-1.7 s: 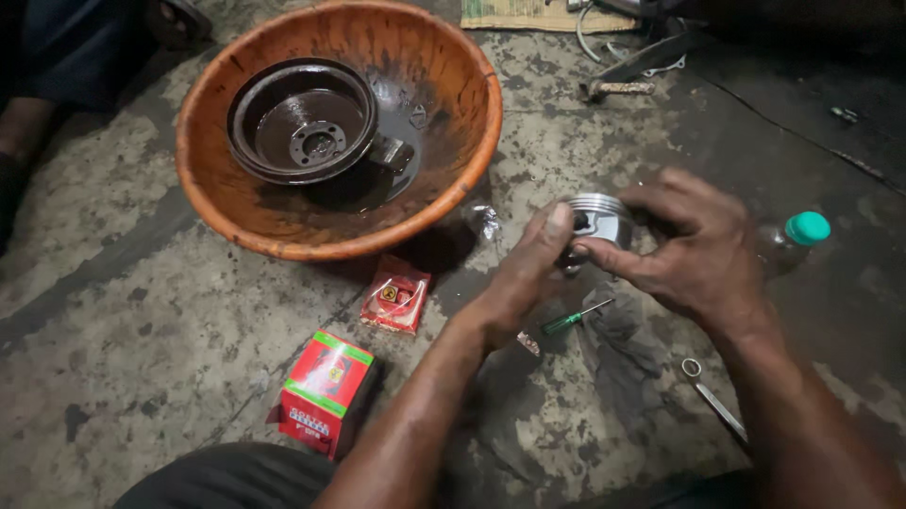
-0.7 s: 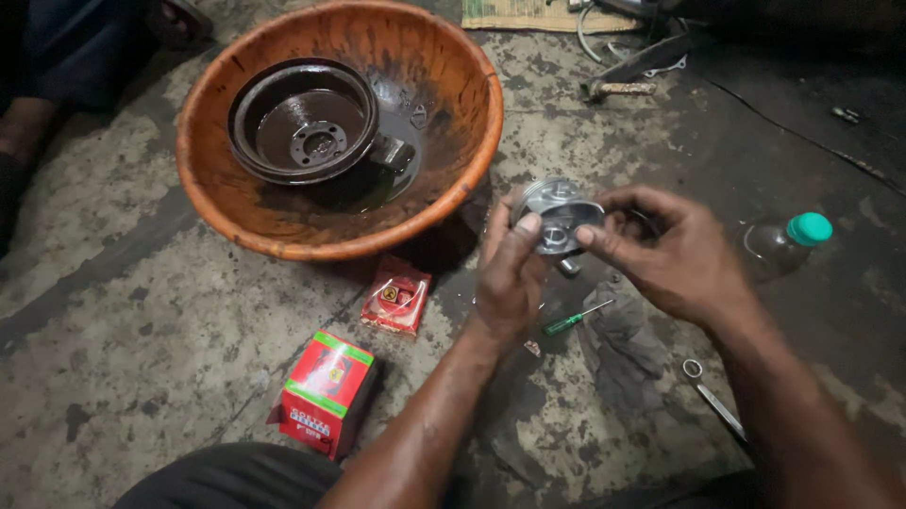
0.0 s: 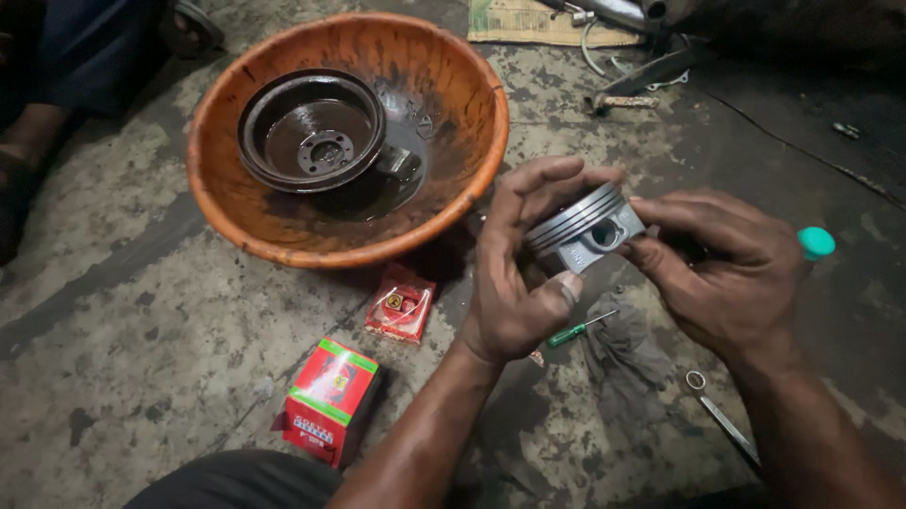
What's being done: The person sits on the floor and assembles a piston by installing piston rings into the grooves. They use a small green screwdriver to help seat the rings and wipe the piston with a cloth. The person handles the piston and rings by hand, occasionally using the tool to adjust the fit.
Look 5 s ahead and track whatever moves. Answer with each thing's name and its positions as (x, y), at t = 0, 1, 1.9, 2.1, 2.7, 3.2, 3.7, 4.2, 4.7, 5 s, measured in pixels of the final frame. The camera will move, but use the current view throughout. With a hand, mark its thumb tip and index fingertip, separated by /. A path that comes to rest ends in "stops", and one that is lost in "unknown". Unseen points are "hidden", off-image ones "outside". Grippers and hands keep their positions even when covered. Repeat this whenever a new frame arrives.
silver piston: (586, 230) (573, 251) (577, 260) (575, 261) (560, 254) (560, 253) (565, 257) (570, 255) (568, 252) (556, 254)
thin steel oil ring: hidden (578, 269) (576, 263) (574, 267) (561, 256) (560, 254) (565, 257) (570, 257) (569, 254) (559, 256)
left hand: (585, 272)/(569, 168) (538, 241)/(557, 208) (537, 230)/(570, 217) (535, 227)/(567, 218) (520, 224)/(545, 215) (509, 222)/(542, 214) (512, 220)/(555, 216) (524, 218)/(557, 213) (530, 220)/(550, 213) (511, 217)/(542, 211)
right hand: (622, 240)/(636, 205) (609, 245)/(596, 236) (586, 236)/(578, 219) (584, 236)/(580, 220) (579, 236)/(584, 226) (583, 232)/(578, 224) (587, 235)/(580, 225) (587, 229)/(585, 222) (592, 228)/(584, 219) (585, 232)/(574, 217)

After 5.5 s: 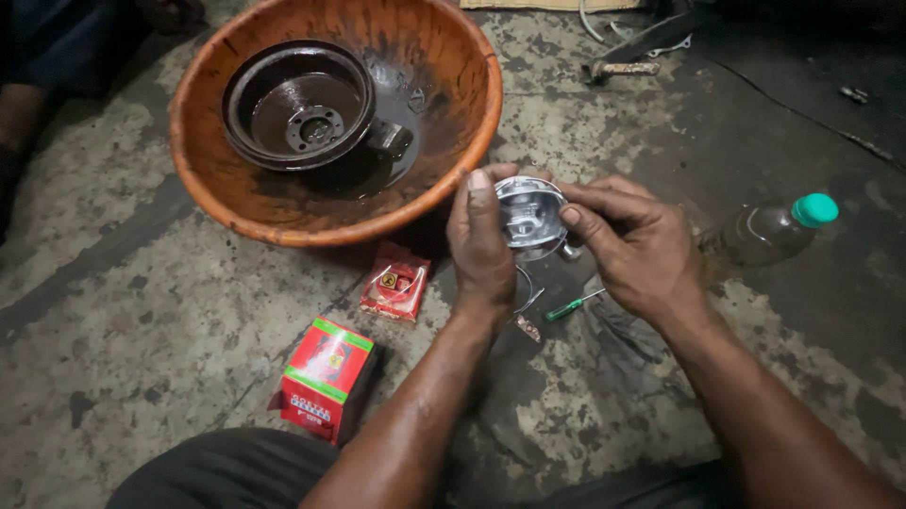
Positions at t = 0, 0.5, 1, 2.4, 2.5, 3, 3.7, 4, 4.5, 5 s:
silver piston: (529, 216) (516, 209) (524, 209) (557, 242) (555, 241) (521, 209) (522, 220) (541, 241) stops
left hand: (473, 178)/(513, 171) (453, 177)/(498, 169) (463, 175)/(512, 161) (523, 191)/(565, 197) (520, 189)/(563, 195) (470, 177)/(508, 160) (475, 182)/(520, 176) (516, 200)/(546, 200) stops
right hand: (564, 217)/(557, 186) (535, 252)/(545, 190) (547, 251)/(556, 185) (588, 239)/(582, 220) (585, 234)/(579, 218) (552, 239)/(555, 215) (577, 223)/(570, 208) (569, 242)/(568, 220) (567, 235)/(570, 225) (566, 232)/(567, 220)

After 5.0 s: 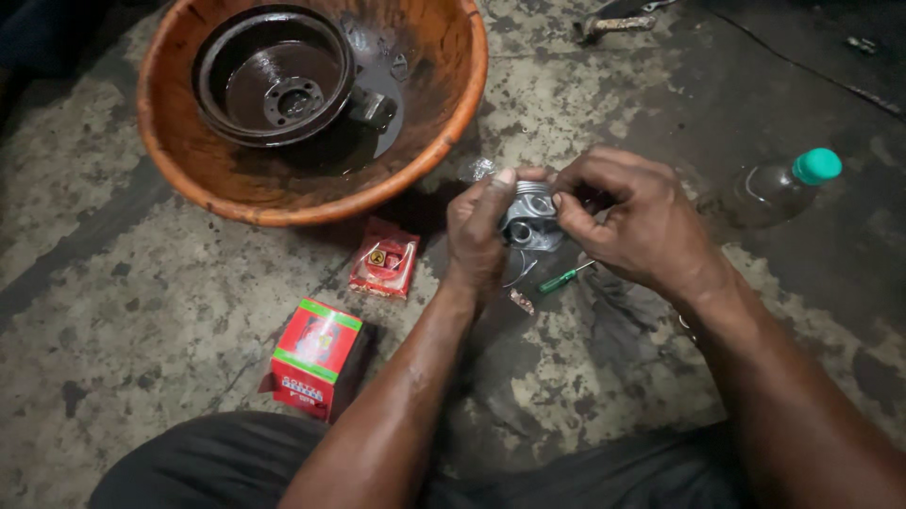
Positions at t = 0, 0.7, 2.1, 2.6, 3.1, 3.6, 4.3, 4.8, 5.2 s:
silver piston: (532, 216) (537, 215) (515, 198) (532, 195) (559, 199) (563, 210) (555, 217) (557, 207) (555, 205)
left hand: (505, 174)/(539, 174) (513, 173)/(542, 174) (473, 155)/(510, 152) (484, 151)/(525, 147) (516, 166)/(524, 159) (532, 199)/(530, 184) (529, 205)/(521, 192) (535, 179)/(542, 162) (535, 187)/(541, 166)
right hand: (558, 204)/(560, 192) (569, 199)/(569, 192) (555, 242)/(534, 171) (536, 268)/(540, 147) (556, 249)/(560, 135) (553, 246)/(551, 164) (542, 248)/(541, 168) (535, 245)/(545, 166) (541, 238)/(550, 167)

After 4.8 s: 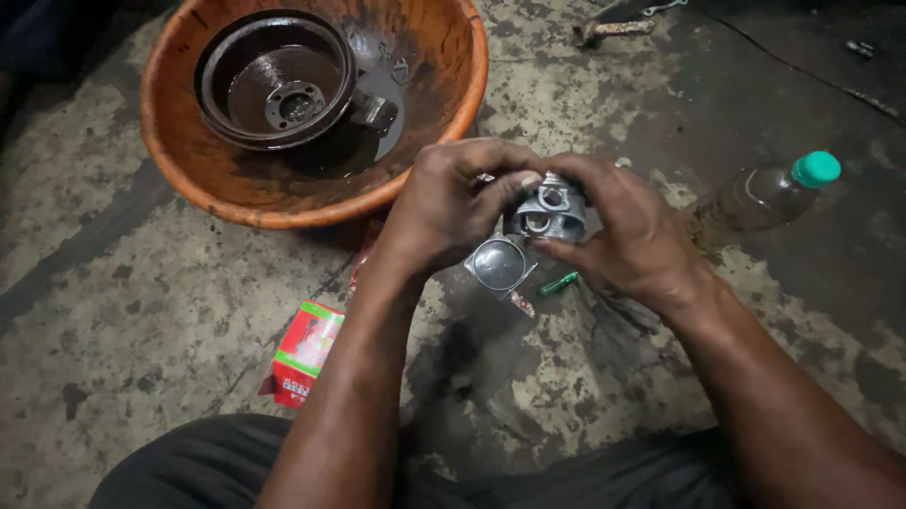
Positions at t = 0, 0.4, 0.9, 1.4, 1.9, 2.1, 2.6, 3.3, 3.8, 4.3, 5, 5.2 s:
silver piston: (552, 208) (551, 206) (566, 183) (538, 166) (523, 158) (523, 158) (553, 164) (569, 166) (583, 160) (561, 171) (568, 160) (579, 159)
left hand: (530, 180)/(537, 163) (530, 187)/(536, 167) (537, 191)/(540, 134) (500, 138)/(532, 140) (482, 137)/(519, 138) (482, 134)/(521, 139) (526, 138)/(544, 151) (581, 195)/(537, 153) (575, 194)/(549, 131) (564, 188)/(536, 122) (568, 186)/(518, 105) (547, 173)/(549, 133)
right hand: (531, 246)/(540, 167) (537, 238)/(544, 167) (542, 224)/(573, 148) (550, 212)/(580, 107) (549, 190)/(554, 130) (548, 191)/(556, 133) (558, 232)/(570, 119) (523, 210)/(607, 135) (536, 191)/(617, 129) (531, 214)/(598, 125) (534, 198)/(597, 126) (542, 196)/(597, 125)

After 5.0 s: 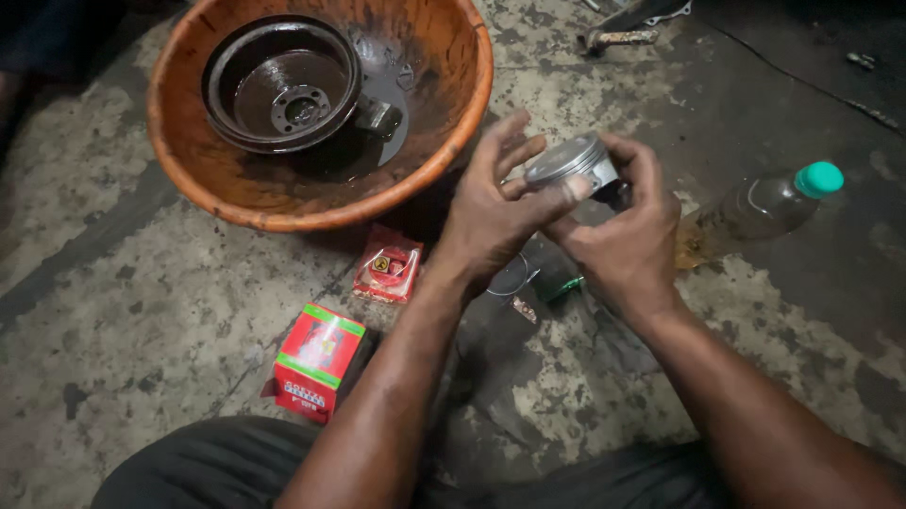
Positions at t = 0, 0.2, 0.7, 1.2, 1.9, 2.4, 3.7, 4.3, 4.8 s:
silver piston: (573, 170) (584, 168) (574, 171) (573, 169) (571, 170) (467, 161) (501, 245) (476, 212) (491, 258)
dark piston ring: (505, 273) (505, 273) (505, 273) (505, 273) (505, 273) (505, 273) (548, 169) (504, 134) (565, 216)
shiny piston ring: hidden hidden hidden hidden hidden hidden (549, 167) (548, 254) (507, 291)
left hand: (574, 195)/(524, 115) (553, 182)/(555, 143) (546, 190)/(560, 143) (553, 181)/(545, 139) (534, 161)/(524, 133) (451, 122)/(483, 127) (528, 191)/(548, 190) (473, 152)/(501, 151) (524, 214)/(540, 235)
right hand: (539, 206)/(602, 137) (547, 204)/(602, 135) (537, 221)/(588, 137) (534, 228)/(580, 132) (543, 213)/(590, 144) (514, 256)/(516, 214) (589, 168)/(586, 163) (573, 235)/(564, 228) (607, 181)/(581, 167)

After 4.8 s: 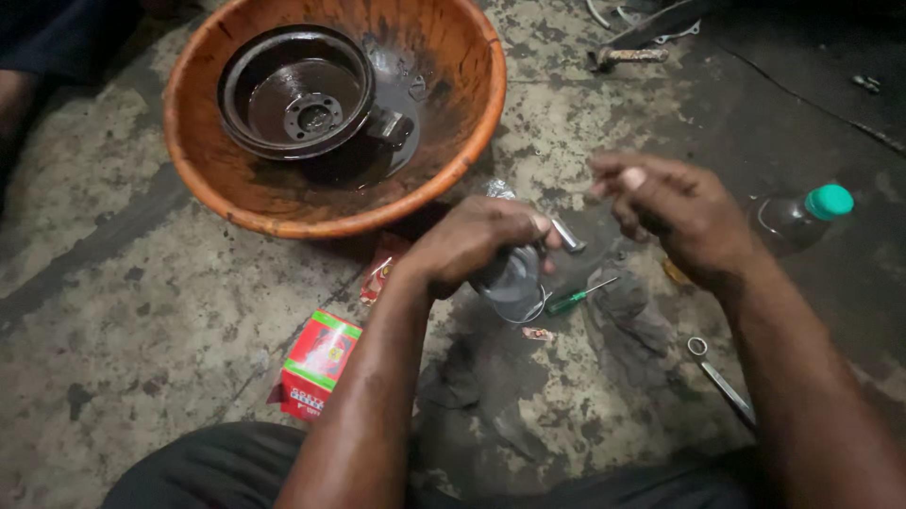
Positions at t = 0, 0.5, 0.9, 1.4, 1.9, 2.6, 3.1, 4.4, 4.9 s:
silver piston: (504, 266) (514, 249) (510, 245) (526, 240) (521, 241) (518, 244) (519, 263) stops
dark piston ring: (583, 226) (596, 161) (579, 174) (586, 166) (578, 189) (575, 183) (589, 210) hidden hidden
left hand: (538, 223)/(553, 244) (544, 200)/(556, 194) (544, 192)/(551, 180) (539, 194)/(563, 189) (527, 191)/(543, 205) (526, 193)/(542, 208) (542, 216)/(555, 230) (534, 212)/(545, 227) (534, 208)/(546, 225)
right hand: (620, 192)/(594, 178) (629, 182)/(631, 165) (601, 206)/(602, 194) (584, 217)/(591, 218) (567, 234)/(563, 220) (564, 241)/(559, 226) (613, 186)/(608, 167) (631, 206)/(606, 222) (606, 293)/(593, 301)

